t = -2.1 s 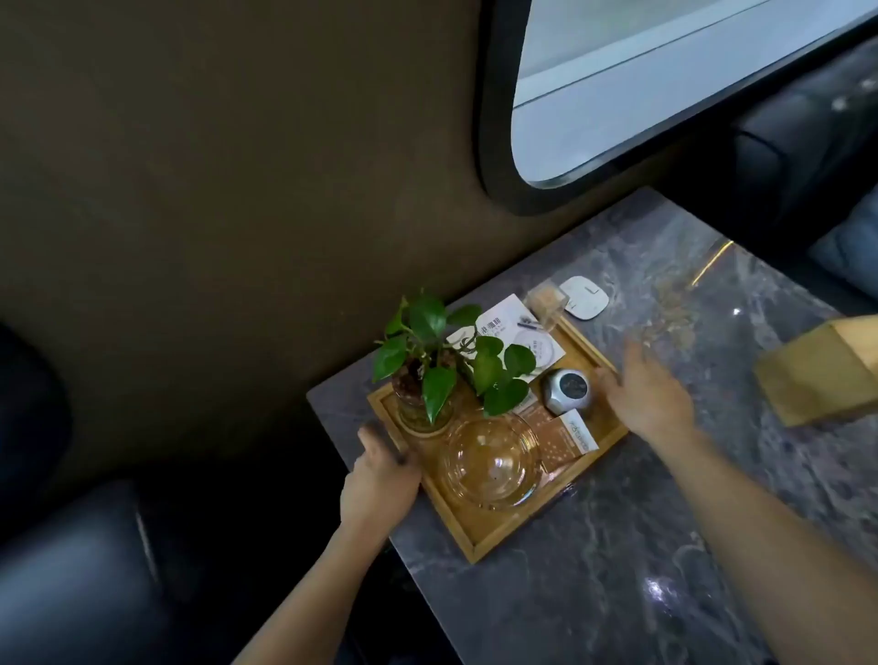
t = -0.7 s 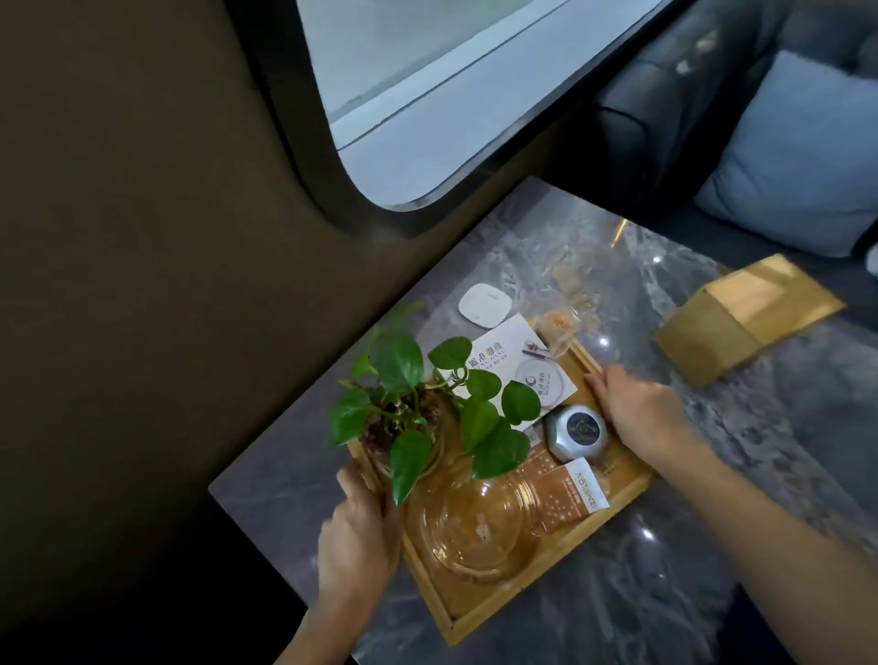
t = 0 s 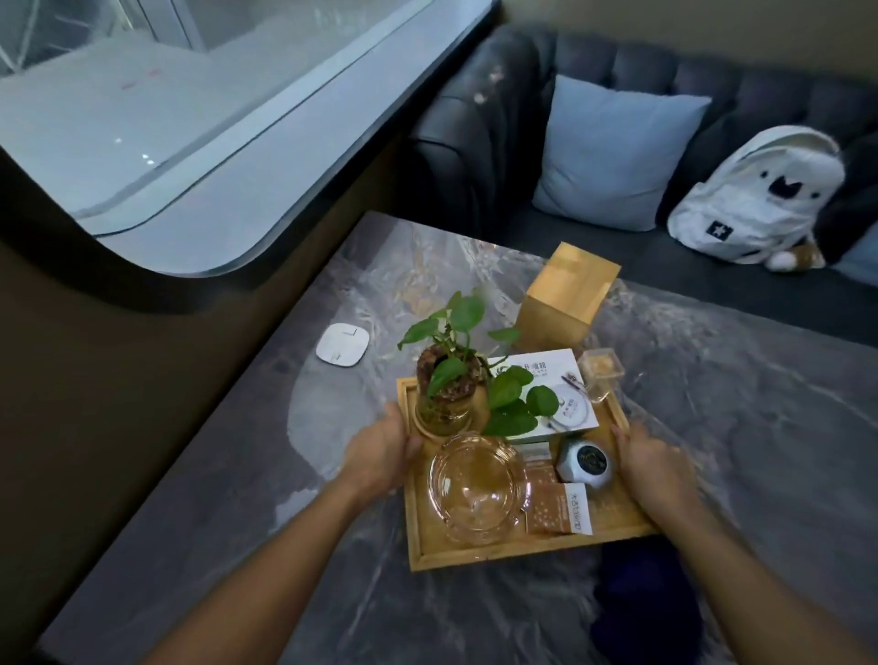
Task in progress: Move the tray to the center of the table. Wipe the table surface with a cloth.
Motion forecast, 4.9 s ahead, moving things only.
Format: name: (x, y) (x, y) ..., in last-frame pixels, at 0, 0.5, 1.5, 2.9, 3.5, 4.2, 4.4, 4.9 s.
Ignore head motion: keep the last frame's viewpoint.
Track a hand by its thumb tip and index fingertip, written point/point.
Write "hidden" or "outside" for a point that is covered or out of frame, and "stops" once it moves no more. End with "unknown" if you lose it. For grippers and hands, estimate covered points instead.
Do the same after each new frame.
wooden tray with plant and tabletop items: (519, 466) (516, 453) stops
purple cloth: (646, 603) (646, 603) (625, 587) (307, 518) (290, 496) outside (275, 605) (349, 414)
left hand: (414, 432)/(396, 419) (415, 407)/(400, 398) (478, 611)/(432, 532) (207, 580)/(155, 558) (205, 591)/(167, 568) (141, 586)/(149, 558) (167, 560)/(155, 531) (165, 563)/(155, 535)
right hand: (616, 424)/(632, 432) (612, 421)/(632, 433) (597, 584)/(643, 536) (296, 545)/(288, 476) (271, 527)/(281, 471) outside (265, 636)/(229, 596) (319, 424)/(324, 375)

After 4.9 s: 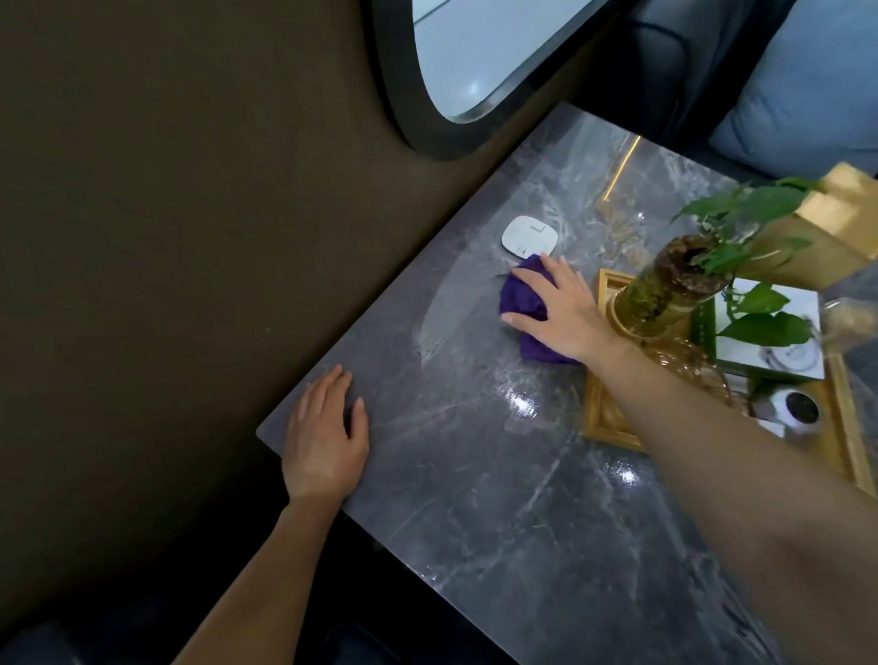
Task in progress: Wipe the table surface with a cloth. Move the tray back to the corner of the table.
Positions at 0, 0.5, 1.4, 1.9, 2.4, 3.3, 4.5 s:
wooden tray with plant and tabletop items: (727, 373) (727, 373) (727, 373) (727, 373) (727, 373) (691, 395) (496, 445)
purple cloth: (532, 310) (481, 408) (626, 649) (810, 595) (809, 604) (815, 589) (815, 589)
left hand: (360, 398)/(345, 372) (361, 399)/(347, 371) (399, 405)/(352, 378) (591, 442)/(563, 389) (580, 436)/(556, 392) (605, 344)/(586, 340) (404, 488)/(385, 497)
right hand: (503, 311)/(513, 264) (469, 441)/(470, 401) (620, 655)/(596, 609) (810, 596)/(836, 550) (795, 590)/(816, 539) (829, 396)/(835, 411) (594, 357)/(603, 356)

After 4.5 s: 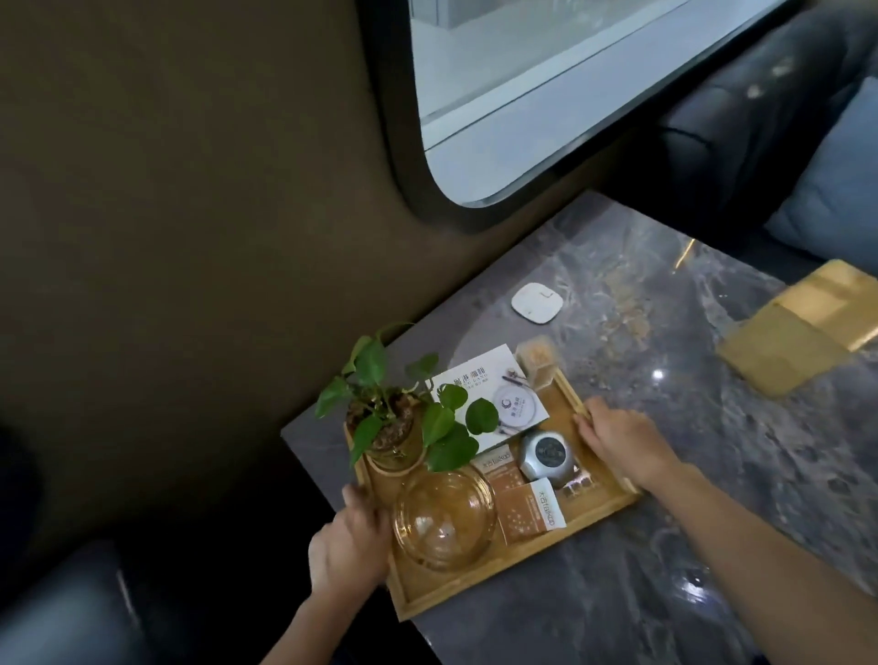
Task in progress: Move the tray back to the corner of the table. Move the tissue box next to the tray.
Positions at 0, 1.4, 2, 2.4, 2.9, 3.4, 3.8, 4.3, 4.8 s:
wooden tray with plant and tabletop items: (488, 487) (438, 449) (419, 425) (417, 425) (409, 388) stops
wooden tissue box: (803, 329) (803, 329) (803, 329) (803, 329) (803, 329) (812, 327) (800, 331) (747, 377) (700, 401)
left hand: (384, 496)/(368, 502) (413, 573)/(345, 499) (393, 539)/(325, 478) (370, 497)/(329, 477) (560, 400)/(527, 365) (808, 291)/(757, 260) (809, 302)/(791, 300) (691, 369)/(715, 366) (670, 367)/(688, 384)
right hand: (575, 411)/(589, 413) (556, 450)/(536, 397) (528, 421)/(520, 368) (530, 416)/(527, 390) (642, 389)/(650, 334) (867, 318)/outside (805, 311)/(865, 322) (720, 341)/(799, 318) (634, 396)/(675, 348)

